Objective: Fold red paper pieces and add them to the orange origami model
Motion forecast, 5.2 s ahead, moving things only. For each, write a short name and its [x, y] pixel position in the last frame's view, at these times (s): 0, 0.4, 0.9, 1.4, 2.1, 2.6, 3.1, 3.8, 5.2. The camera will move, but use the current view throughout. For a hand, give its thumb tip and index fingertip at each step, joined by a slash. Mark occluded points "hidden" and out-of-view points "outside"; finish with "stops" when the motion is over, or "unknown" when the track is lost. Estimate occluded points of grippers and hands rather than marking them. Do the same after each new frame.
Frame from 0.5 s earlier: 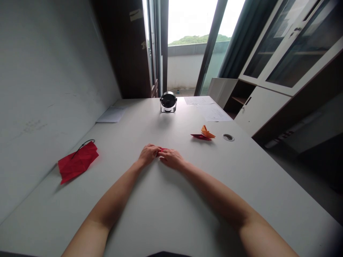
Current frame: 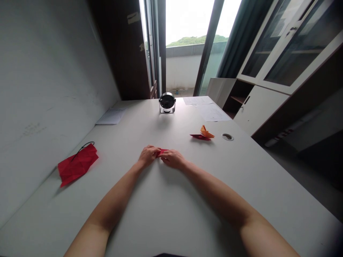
right hand: [163, 158]/[158, 159] [165, 154]/[164, 155] [168, 150]/[169, 151] stops

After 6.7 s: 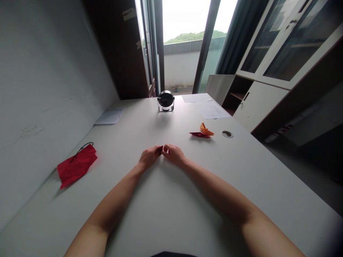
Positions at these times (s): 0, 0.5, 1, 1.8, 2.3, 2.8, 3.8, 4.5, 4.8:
left hand: [161, 152]/[162, 148] [157, 151]/[158, 148] [160, 151]/[158, 149] [159, 151]/[159, 152] [158, 154]/[158, 154] [158, 150]/[156, 152] [153, 146]/[153, 148] [156, 147]/[156, 146] [159, 150]/[159, 149]

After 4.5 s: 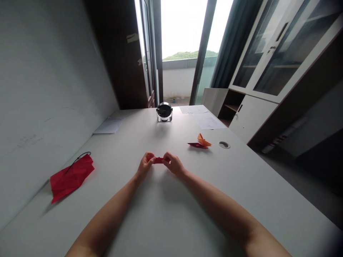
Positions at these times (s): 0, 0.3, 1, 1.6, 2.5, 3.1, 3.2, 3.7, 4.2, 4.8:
small folded red paper piece: [158, 161] [159, 160] [157, 159] [169, 150] [193, 142] stops
creased red paper sheet: [71, 177] [71, 177] [71, 177] [71, 177] [71, 177] [70, 177] [70, 176] [127, 162] [160, 156] [160, 157]
left hand: [155, 158]/[154, 156] [157, 160]/[157, 160] [157, 160]/[157, 160] [151, 156]/[153, 158] [142, 153]/[145, 153] [90, 175]/[86, 165] [90, 174]/[88, 166] [133, 169]/[139, 165] [151, 158]/[154, 151] [153, 161]/[152, 151]
right hand: [164, 161]/[165, 161] [163, 162]/[162, 159] [163, 161]/[164, 162] [175, 154]/[174, 155] [202, 144]/[203, 141] [184, 149]/[182, 146] [184, 149]/[182, 147] [183, 149]/[182, 148] [178, 149]/[175, 150] [167, 164]/[166, 152]

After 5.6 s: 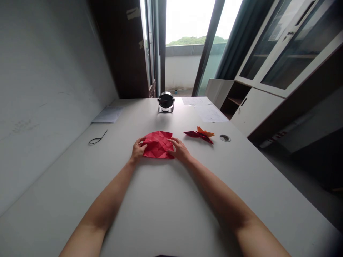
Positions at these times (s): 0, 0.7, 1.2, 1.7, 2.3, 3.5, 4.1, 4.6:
creased red paper sheet: [158, 145] [159, 145] [161, 147] [161, 149] [167, 146] [169, 147] [167, 147] [166, 149]
left hand: [148, 145]/[147, 138] [148, 144]/[147, 139] [148, 145]/[147, 141] [148, 143]/[147, 140] [153, 145]/[154, 143] [158, 149]/[162, 146] [156, 151]/[159, 141] [159, 152]/[161, 151]
right hand: [168, 151]/[168, 140] [172, 143]/[171, 137] [175, 143]/[173, 136] [174, 144]/[172, 144] [179, 139]/[179, 139] [175, 141]/[173, 140] stops

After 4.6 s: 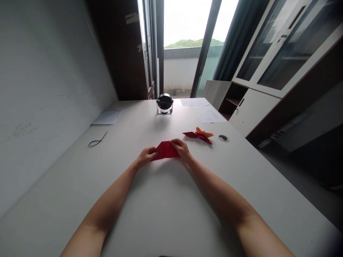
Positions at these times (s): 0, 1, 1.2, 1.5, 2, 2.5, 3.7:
creased red paper sheet: [166, 150] [161, 151] [162, 151] [161, 152] [160, 150] [160, 154] [158, 156]
right hand: [173, 143]/[171, 143] [167, 147]/[164, 148] [166, 149]/[164, 149] [167, 150]/[166, 152] [166, 149]/[166, 152] [165, 150]/[167, 155] [164, 151]/[166, 155]

